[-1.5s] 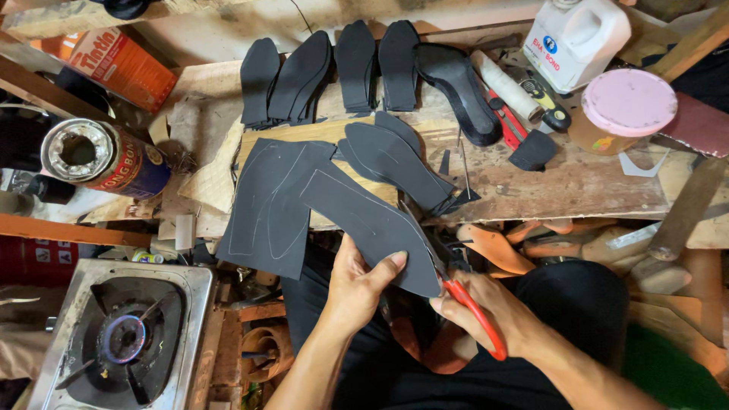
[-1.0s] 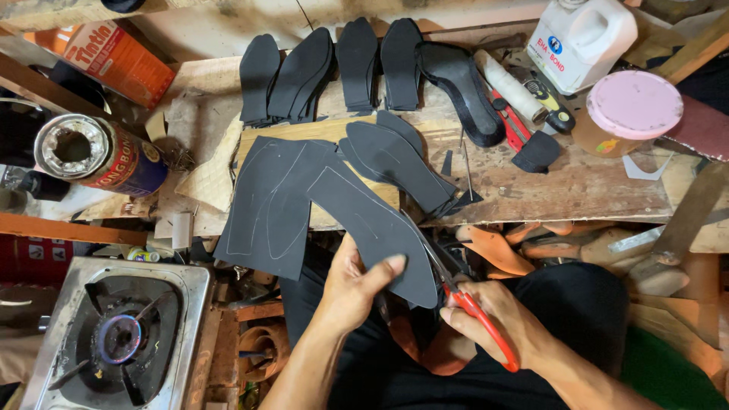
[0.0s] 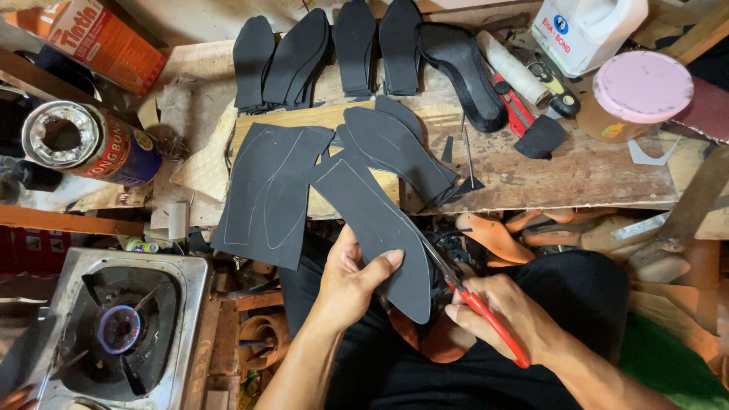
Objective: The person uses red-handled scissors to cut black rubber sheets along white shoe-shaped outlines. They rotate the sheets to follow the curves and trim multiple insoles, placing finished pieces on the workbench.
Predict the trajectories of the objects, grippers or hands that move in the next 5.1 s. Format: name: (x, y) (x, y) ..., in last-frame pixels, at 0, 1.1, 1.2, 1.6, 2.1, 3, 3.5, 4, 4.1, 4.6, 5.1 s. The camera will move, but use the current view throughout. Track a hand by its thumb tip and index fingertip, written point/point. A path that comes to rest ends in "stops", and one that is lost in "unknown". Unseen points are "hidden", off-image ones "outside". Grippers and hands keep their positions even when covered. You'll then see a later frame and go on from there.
red-handled scissors: (462, 293) (464, 297) (465, 298) (459, 289) (461, 295) (460, 287) (450, 274) (442, 271) (442, 270) (468, 270) (473, 290)
black rubber insole piece with white outline: (378, 232) (390, 246) (391, 246) (405, 256) (405, 258) (416, 279) (418, 282) (411, 279) (411, 279) (376, 298) (363, 289)
left hand: (396, 255)/(390, 220) (398, 254)/(388, 205) (394, 244)/(390, 206) (403, 245)/(397, 200) (401, 242)/(396, 200) (403, 242)/(394, 197) (406, 247)/(396, 200) (397, 233)/(415, 222) (398, 234)/(417, 226) (391, 260)/(399, 249) (387, 252)/(391, 260)
right hand: (451, 314)/(468, 316) (455, 314)/(474, 321) (455, 316)/(477, 324) (453, 310)/(438, 291) (453, 314)/(462, 312) (441, 292)/(442, 292) (434, 287)/(436, 289) (435, 285)/(441, 287) (434, 288)/(442, 289) (457, 288)/(481, 299) (464, 313)/(473, 307)

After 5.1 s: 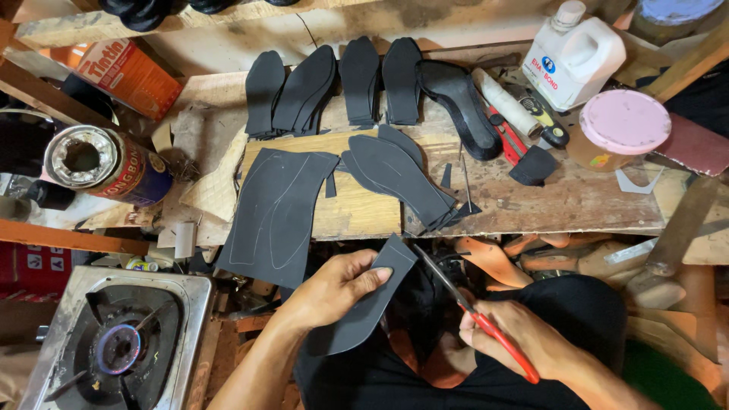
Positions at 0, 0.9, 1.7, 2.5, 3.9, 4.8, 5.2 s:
red-handled scissors: (473, 313) (461, 319) (461, 322) (460, 321) (437, 300) stops
black rubber insole piece with white outline: (364, 310) (370, 312) (370, 314) (369, 314) (344, 271) stops
left hand: (388, 274)/(392, 281) (397, 283)/(406, 280) (397, 286)/(404, 284) (398, 284)/(404, 285) (392, 261)/(385, 249) stops
right hand: (464, 336)/(473, 331) (454, 345)/(457, 329) (453, 348)/(456, 333) (452, 342)/(459, 336) (431, 326)/(428, 325) (424, 324)/(427, 315) (425, 327)/(427, 317)

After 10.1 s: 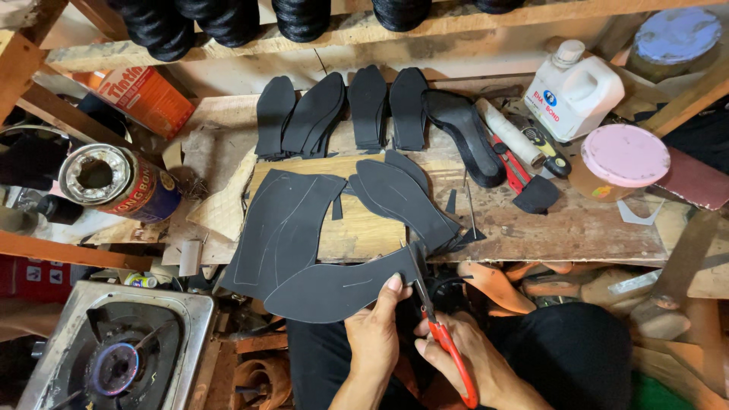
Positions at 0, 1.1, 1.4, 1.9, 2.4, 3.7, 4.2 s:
red-handled scissors: (433, 320) (430, 318) (430, 317) (428, 320) (439, 334) (436, 319) (432, 300)
black rubber insole piece with white outline: (339, 288) (338, 286) (335, 286) (333, 292) (344, 296) (341, 277) (342, 262)
left hand: (393, 279)/(390, 269) (391, 277)/(392, 271) (391, 277)/(391, 272) (389, 282)/(388, 272) (400, 292)/(392, 271) (395, 271)/(394, 259) (395, 256)/(395, 247)
right hand: (419, 347)/(422, 333) (419, 347)/(422, 330) (419, 345)/(420, 327) (418, 351)/(417, 333) (426, 362)/(428, 347) (420, 341)/(428, 322) (418, 324)/(422, 315)

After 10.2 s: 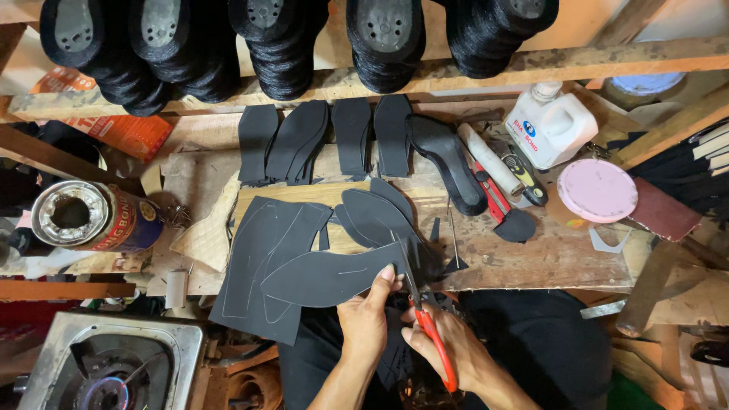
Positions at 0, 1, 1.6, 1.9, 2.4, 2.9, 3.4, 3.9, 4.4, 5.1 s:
red-handled scissors: (419, 310) (421, 312) (446, 332) (448, 338) (451, 338) (453, 340) (454, 342) (451, 344) (448, 343) (459, 311)
black rubber insole piece with white outline: (333, 276) (333, 276) (333, 255) (346, 252) (347, 253) (349, 253) (350, 255) (345, 258) (342, 256) (371, 274)
left hand: (386, 270)/(388, 267) (388, 269)/(388, 265) (379, 287)/(378, 295) (382, 295)/(380, 298) (383, 295)/(379, 299) (383, 296)/(379, 293) (384, 299)/(382, 293) (379, 300)/(383, 283) (380, 300)/(383, 262) (410, 317)/(410, 283)
right hand: (406, 333)/(410, 319) (410, 331)/(423, 338) (439, 355)/(444, 349) (439, 363)/(444, 354) (449, 362)/(457, 365) (451, 363)/(456, 363) (451, 364)/(463, 363) (447, 360)/(467, 362) (441, 362)/(456, 360) (443, 335)/(444, 337)

